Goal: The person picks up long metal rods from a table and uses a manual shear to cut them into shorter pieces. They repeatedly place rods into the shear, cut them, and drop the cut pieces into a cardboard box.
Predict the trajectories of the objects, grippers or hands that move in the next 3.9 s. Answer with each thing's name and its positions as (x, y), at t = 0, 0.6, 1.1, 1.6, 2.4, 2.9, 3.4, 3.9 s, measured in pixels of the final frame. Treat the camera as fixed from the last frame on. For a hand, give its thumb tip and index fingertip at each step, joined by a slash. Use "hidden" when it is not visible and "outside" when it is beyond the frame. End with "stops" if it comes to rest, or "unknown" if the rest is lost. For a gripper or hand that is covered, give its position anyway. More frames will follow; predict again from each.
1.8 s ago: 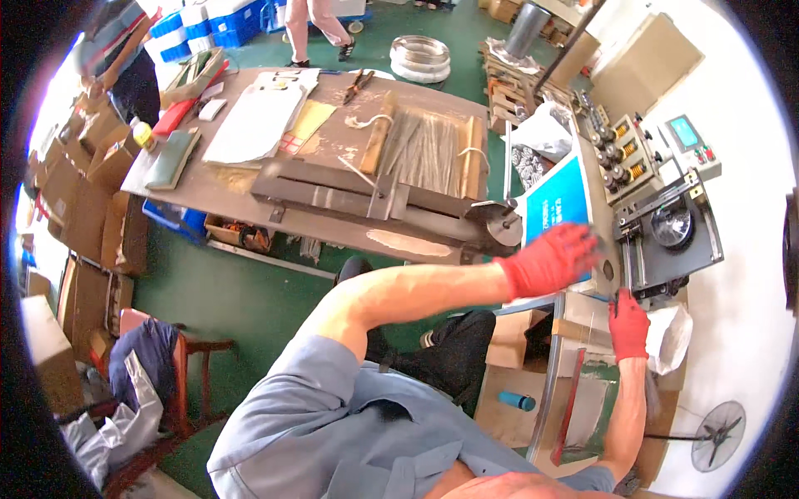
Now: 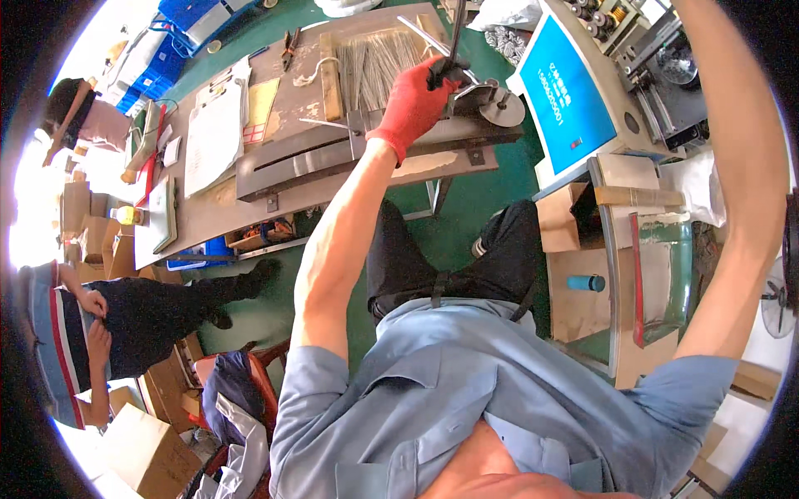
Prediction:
bundle of long thin metal rods: (456, 27) (453, 35) (452, 13) outside outside outside outside outside
left hand: (457, 80)/(457, 67) (446, 105)/(445, 86) (445, 103)/(442, 84) (442, 98)/(439, 82) (447, 97)/(447, 82) (447, 100)/(443, 83) (442, 101)/(439, 79) (440, 103)/(438, 83)

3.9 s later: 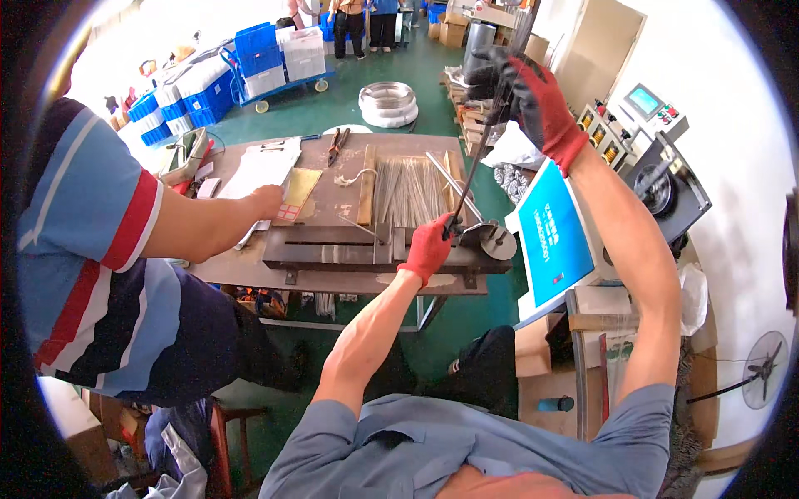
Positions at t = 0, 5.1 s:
left hand: (450, 232)/(452, 215) (465, 201)/(465, 193)
right hand: (515, 56)/(483, 53) (534, 107)/(507, 70)

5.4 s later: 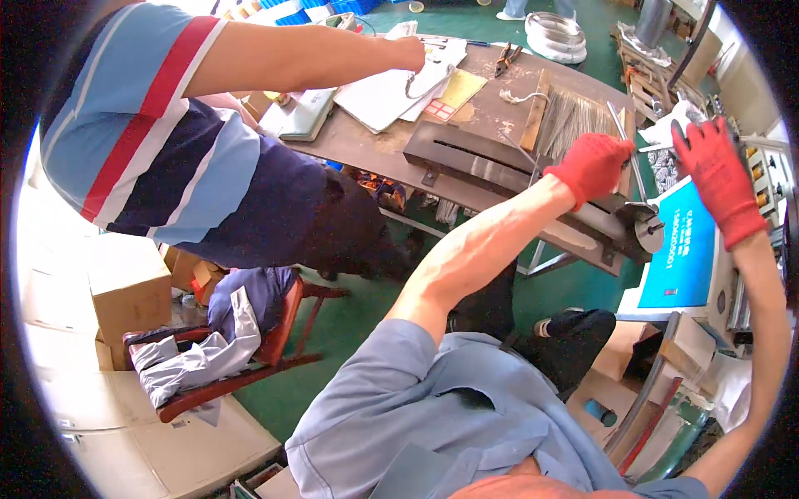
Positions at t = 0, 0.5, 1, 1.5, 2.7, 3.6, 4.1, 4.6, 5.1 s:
bundle of long thin metal rods: (674, 146) (670, 158) (649, 217) (651, 230) (650, 228) (648, 231) (652, 236) stops
left hand: (620, 163)/(626, 158) (585, 163)/(582, 156) (580, 203)/(575, 197) (602, 209)/(604, 203) (607, 210)/(607, 207) (613, 215)/(613, 209) stops
right hand: (700, 158)/(681, 125) (718, 168)/(719, 161) (673, 227)/(672, 221) (673, 242)/(673, 241) (673, 247)/(672, 232) (673, 252)/(671, 232) stops

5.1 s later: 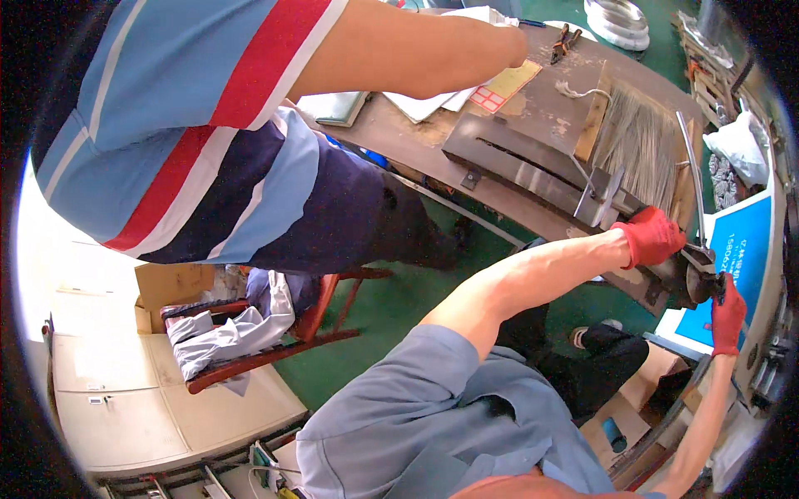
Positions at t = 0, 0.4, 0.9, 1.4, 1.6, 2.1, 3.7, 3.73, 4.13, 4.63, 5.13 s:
bundle of long thin metal rods: (704, 274) (707, 275) (710, 274) (711, 283) (710, 285) (701, 295) (671, 250) (672, 251) (672, 245) (672, 252) (689, 259)
metal lever handle with round disc: (694, 172) (694, 172) (694, 172) (739, 302) (735, 315) (702, 367) (616, 279) (617, 279) (614, 268) (631, 243) (632, 336)
left hand: (665, 248)/(666, 241) (665, 247)/(666, 241) (665, 246)/(665, 240) (663, 245)/(665, 238) (663, 245)/(666, 237) (661, 244)/(663, 237) (653, 252)/(654, 243) (652, 250)/(653, 241) (646, 241)/(653, 235) (650, 238)/(650, 237) (658, 256)/(659, 245)
right hand: (718, 297)/(726, 274) (716, 289)/(725, 255) (720, 291)/(708, 222) (721, 330)/(745, 284) (715, 336)/(743, 290) (702, 348)/(697, 344) (646, 272)/(637, 270) (646, 271)/(637, 270) (648, 268)/(639, 266) (657, 249)/(643, 255) (666, 306)/(665, 297)

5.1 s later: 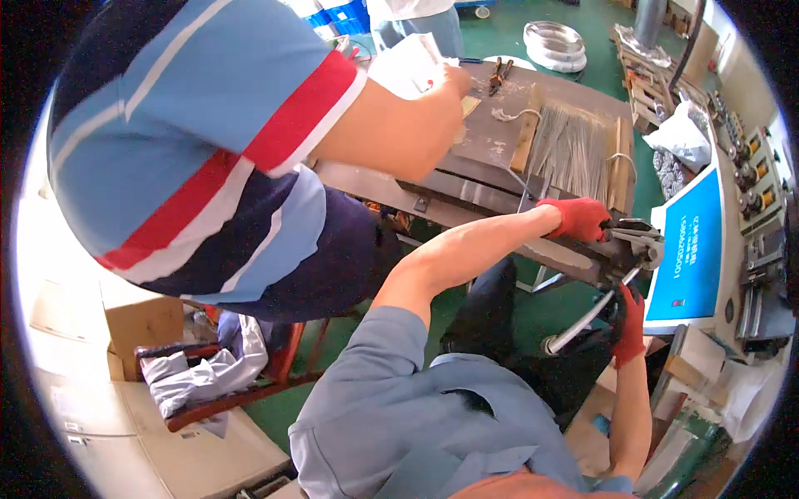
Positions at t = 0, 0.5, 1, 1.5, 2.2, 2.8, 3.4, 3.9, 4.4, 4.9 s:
bundle of long thin metal rods: (630, 233) (689, 265) (683, 280) (680, 276) (632, 166) (574, 148) hidden hidden hidden hidden
metal lever handle with round disc: (592, 313) (660, 295) (676, 273) (689, 253) (703, 240) (700, 228) (700, 223) (696, 224) (694, 210) (692, 205)
left hand: (600, 239)/(600, 231) (655, 282)/(662, 264) (655, 296)/(660, 275) (651, 293)/(655, 277) (603, 148)/(621, 136) (587, 142)/(595, 148) (591, 178)/(589, 153) (599, 178)/(598, 155) (664, 221)/(667, 184) (666, 248)/(671, 237)
right hand: (621, 282)/(618, 276) (729, 249)/(712, 222) (738, 270)/(722, 265) (731, 266)/(723, 251) (669, 245)/(679, 227) (645, 253)/(668, 229) (647, 252)/(669, 228) (653, 251)/(672, 225) (659, 292)/(669, 280) (578, 393)/(577, 393)

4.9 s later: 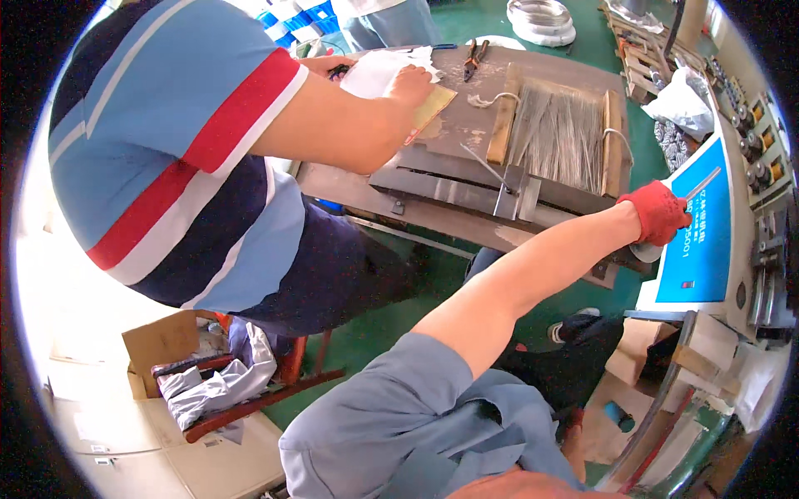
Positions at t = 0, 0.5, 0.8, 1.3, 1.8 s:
metal lever handle with round disc: (699, 187) (696, 184) (681, 159) (672, 151) (677, 156)
left hand: (671, 235)/(676, 223) (668, 231)/(676, 229) (658, 229)/(664, 226) stops
right hand: (587, 383)/(586, 382) (598, 364)/(597, 361) (612, 367)/(611, 365) stops

